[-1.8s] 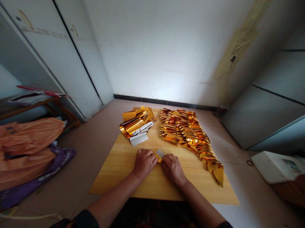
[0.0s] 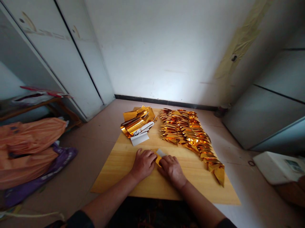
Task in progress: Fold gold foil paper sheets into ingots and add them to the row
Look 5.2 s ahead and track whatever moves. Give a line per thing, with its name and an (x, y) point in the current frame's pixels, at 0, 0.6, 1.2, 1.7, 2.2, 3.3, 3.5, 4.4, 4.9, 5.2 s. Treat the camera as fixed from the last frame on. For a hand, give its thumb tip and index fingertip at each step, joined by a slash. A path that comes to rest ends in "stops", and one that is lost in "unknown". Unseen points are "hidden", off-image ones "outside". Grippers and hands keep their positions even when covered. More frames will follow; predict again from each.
left hand: (153, 161)/(158, 158) (155, 160)/(158, 159) (155, 160)/(159, 159) (154, 167)/(158, 162) (154, 167)/(157, 162) (157, 160)/(158, 160) (156, 158)/(156, 159) (156, 161)/(157, 160) (156, 163)/(156, 161) (156, 164)/(156, 161)
right hand: (159, 166)/(160, 165) (161, 161)/(161, 164) (163, 161)/(163, 164) (162, 158)/(164, 160) (165, 157)/(164, 160) (165, 159)/(161, 160) (164, 163)/(160, 164) (163, 162)/(158, 163) (162, 163)/(160, 164) (161, 160)/(160, 162)

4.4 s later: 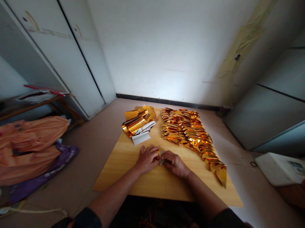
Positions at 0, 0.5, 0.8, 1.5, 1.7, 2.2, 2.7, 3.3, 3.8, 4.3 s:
right hand: (164, 162)/(160, 163) (163, 162)/(161, 164) (162, 160)/(161, 162) (162, 158)/(163, 160) (162, 157)/(163, 158) (169, 158)/(166, 158) (163, 160)/(163, 158) (169, 156)/(166, 155) (163, 164)/(162, 166) (163, 165)/(163, 166)

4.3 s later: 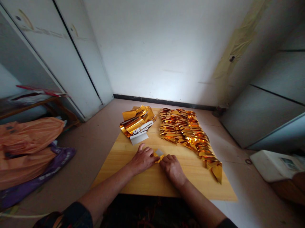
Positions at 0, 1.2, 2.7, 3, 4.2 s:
left hand: (156, 161)/(159, 160) (154, 156)/(157, 159) (153, 153)/(156, 150) (154, 152)/(157, 154) (154, 156)/(156, 154)
right hand: (161, 164)/(161, 166) (166, 161)/(165, 164) (168, 155)/(167, 156) stops

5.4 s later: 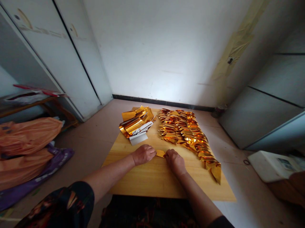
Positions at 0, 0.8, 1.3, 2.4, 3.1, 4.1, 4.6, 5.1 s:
gold foil paper sheet: (161, 153) (160, 155) (160, 158) (159, 159) (161, 159) (156, 159) stops
left hand: (156, 154)/(154, 154) (153, 161)/(157, 158) (151, 169)/(159, 167) (152, 176)/(158, 169) (151, 175)/(158, 170) (153, 163)/(153, 162) (151, 165)/(152, 159) (151, 166)/(157, 155)
right hand: (166, 155)/(167, 156) (164, 159)/(165, 161) (167, 163)/(164, 162) (166, 160)/(164, 158) (172, 156)/(169, 156) (161, 162)/(159, 160) (157, 163)/(158, 159) (162, 159)/(160, 161)

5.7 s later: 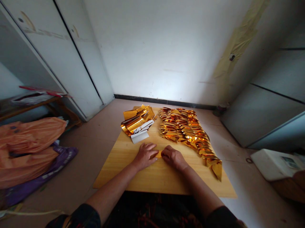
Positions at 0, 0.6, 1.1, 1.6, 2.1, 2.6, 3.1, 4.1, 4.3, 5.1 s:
gold foil paper sheet: (159, 155) (158, 151) (158, 151) (157, 149) (157, 148) (158, 148) (157, 147) (157, 146) (156, 146) (158, 148)
left hand: (156, 158)/(159, 153) (155, 151)/(158, 147) (158, 153)/(158, 140) (157, 151)/(157, 139) (159, 150)/(154, 137) (159, 151)/(151, 136) (160, 150)/(153, 136) (161, 149)/(154, 137) (161, 149)/(154, 137) (162, 152)/(159, 137)
right hand: (163, 155)/(162, 156) (163, 153)/(162, 155) (164, 151)/(163, 153) (163, 151)/(162, 152) (164, 151)/(165, 155) (167, 149)/(167, 153) (165, 150)/(165, 154) (165, 149)/(162, 151) stops

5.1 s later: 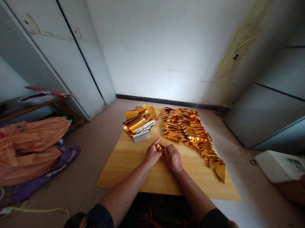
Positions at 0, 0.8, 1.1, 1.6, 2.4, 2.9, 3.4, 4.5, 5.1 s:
left hand: (164, 152)/(160, 138) (159, 149)/(159, 140) (159, 150)/(160, 143) (160, 149)/(159, 147) (162, 147)/(160, 148) (162, 148)/(162, 148) (161, 151)/(159, 141) (160, 150)/(161, 147) (162, 150)/(161, 143)

